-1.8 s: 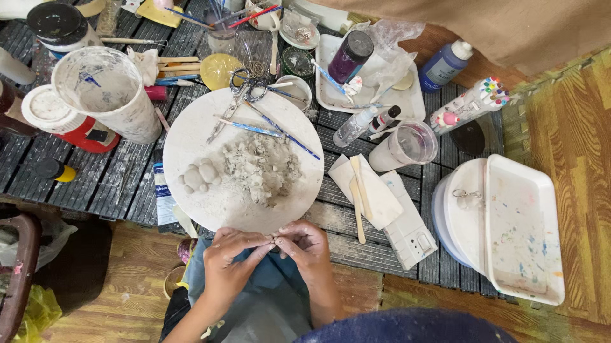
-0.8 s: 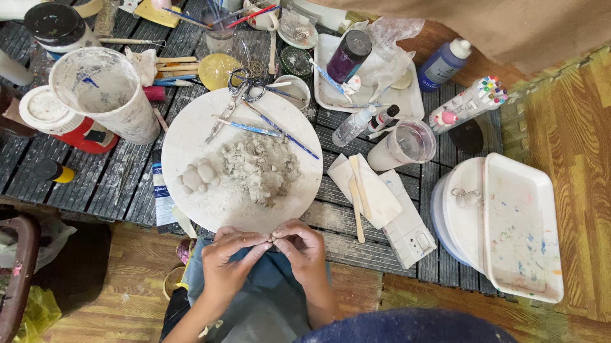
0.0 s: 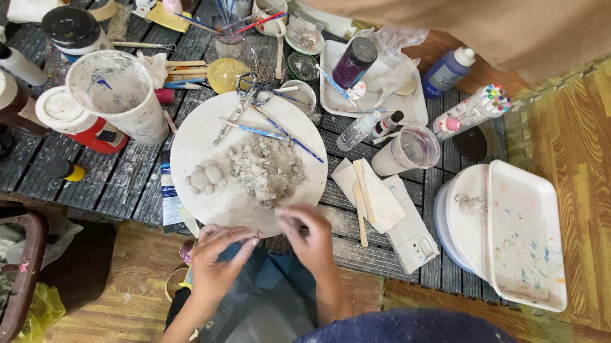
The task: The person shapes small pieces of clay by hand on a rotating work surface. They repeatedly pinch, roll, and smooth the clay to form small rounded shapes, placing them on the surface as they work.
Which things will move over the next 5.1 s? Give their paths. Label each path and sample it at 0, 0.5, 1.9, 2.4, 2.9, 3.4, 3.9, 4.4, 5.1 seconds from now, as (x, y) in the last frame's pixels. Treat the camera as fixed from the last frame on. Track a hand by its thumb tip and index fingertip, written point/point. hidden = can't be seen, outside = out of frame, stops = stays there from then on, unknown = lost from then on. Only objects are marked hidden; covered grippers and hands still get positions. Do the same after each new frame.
tiny gray clay ball: hidden (272, 196) (285, 209) (291, 207) (296, 218) (294, 221) (292, 227) (285, 221) (276, 191)
right hand: (280, 220)/(279, 209) (273, 197)/(277, 191) (291, 215)/(289, 208) (297, 215)/(296, 209) (303, 213)/(301, 213) (299, 223)/(300, 218) (292, 232)/(297, 226) (291, 220)/(290, 217) (281, 192)/(280, 186)

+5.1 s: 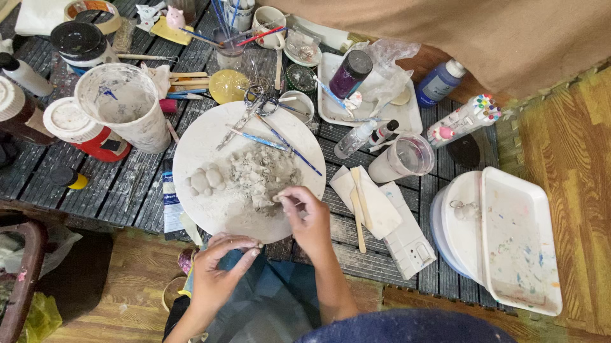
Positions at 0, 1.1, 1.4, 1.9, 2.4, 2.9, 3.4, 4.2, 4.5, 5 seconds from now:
tiny gray clay ball: (277, 198) (299, 204) (298, 208) (313, 209) (299, 217) (304, 222) (292, 224) (286, 229) (287, 234) (281, 234)
right hand: (281, 199)/(280, 193) (304, 205)/(301, 202) (301, 214)/(304, 207) (318, 210)/(312, 209) (305, 217)/(302, 215) (310, 224)/(307, 224) (293, 228)/(296, 223) (289, 235)/(288, 229) (291, 236)/(292, 230) (286, 236)/(285, 230)

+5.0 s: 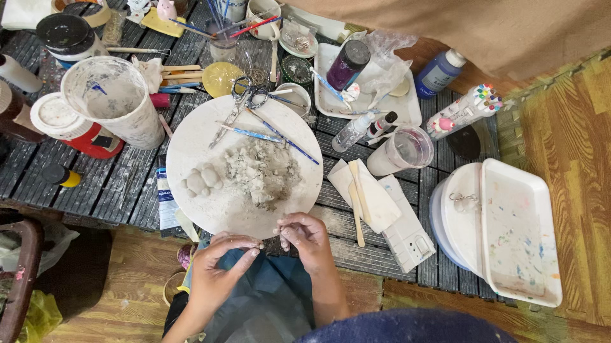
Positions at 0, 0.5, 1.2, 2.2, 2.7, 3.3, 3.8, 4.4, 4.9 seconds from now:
small gray clay figure: (261, 246) (261, 244) (260, 240) (261, 240) (266, 233) (266, 234) (265, 234) (267, 238) (270, 239)
tiny gray clay ball: (278, 229) (268, 236) (262, 237) hidden hidden hidden hidden hidden hidden
left hand: (255, 254)/(254, 246) (254, 252)/(254, 241) (252, 248)/(255, 238) (251, 247)/(254, 236) (249, 237)/(248, 226) (262, 245)/(261, 231) (261, 242)/(260, 231) (259, 254)/(262, 242) (264, 250)/(263, 238)
right hand: (283, 230)/(282, 224) (276, 237)/(275, 231) (270, 240)/(270, 235) (269, 241)/(270, 235) (273, 236)/(273, 229) (271, 238)/(271, 234) (273, 236)/(272, 231) (275, 243)/(274, 238) (277, 243)/(276, 239)

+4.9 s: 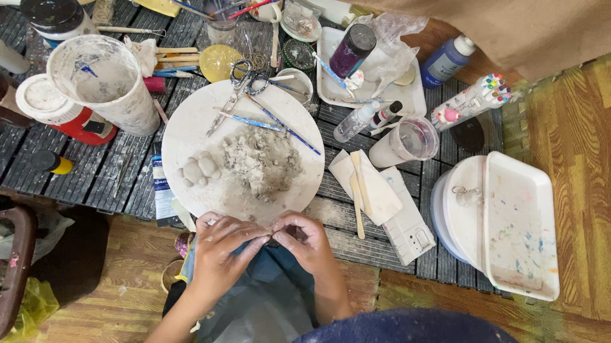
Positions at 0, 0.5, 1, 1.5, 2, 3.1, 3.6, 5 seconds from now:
small gray clay figure: (270, 231) (276, 233) (261, 236) (258, 241) (266, 243) (269, 236) (269, 237) (269, 220)
left hand: (265, 242)/(264, 230) (271, 242)/(271, 231) (259, 242)/(257, 233) (259, 244)/(255, 237) (263, 253)/(261, 245) (263, 244)/(262, 233) (262, 243)/(262, 234) (245, 230)/(244, 215)
right hand: (278, 235)/(276, 230) (276, 235)/(276, 230) (287, 196)/(290, 194) (286, 189)/(284, 178) (268, 242)/(273, 237) (274, 238)/(276, 232) (274, 236)/(279, 232) (279, 223)/(278, 217)

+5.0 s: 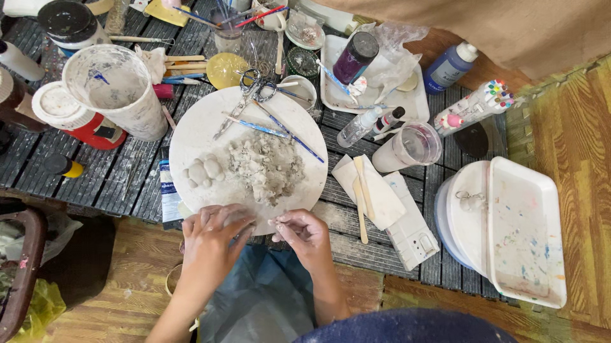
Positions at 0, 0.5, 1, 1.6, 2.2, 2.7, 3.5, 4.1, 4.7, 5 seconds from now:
small gray clay figure: (272, 223) (270, 232) stops
left hand: (249, 233)/(248, 218) (260, 244)/(257, 232) (260, 245)/(260, 232) (263, 244)/(256, 217) (262, 241)/(261, 229) (262, 240)/(262, 229) (263, 240)/(262, 230) (265, 244)/(267, 238) (262, 243)/(263, 236) (263, 240)/(262, 232)
right hand: (282, 226)/(282, 220) (279, 233)/(279, 227) (276, 238)/(277, 233) (276, 239)/(277, 234) (276, 236)/(276, 229) (277, 236)/(277, 231) (275, 236)/(276, 229) (278, 237)/(279, 234) (277, 237)/(277, 233) (280, 233)/(279, 227)

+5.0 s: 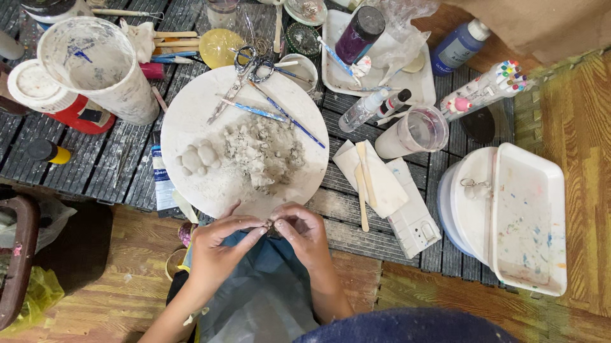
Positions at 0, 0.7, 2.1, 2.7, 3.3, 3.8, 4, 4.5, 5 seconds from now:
left hand: (260, 231)/(259, 222) (261, 231)/(245, 203) (261, 229)/(243, 204) (258, 231)/(245, 205) (260, 234)/(252, 211) (260, 233)/(255, 217) (259, 233)/(255, 217) (262, 233)/(259, 217) (261, 236)/(258, 225)
right hand: (278, 223)/(277, 217) (278, 222)/(275, 213) (273, 223)/(274, 216) (274, 226)/(272, 216) (274, 227)/(275, 219) (275, 226)/(279, 218) (275, 225)/(280, 219) (281, 224)/(282, 218) (285, 196)/(286, 185)

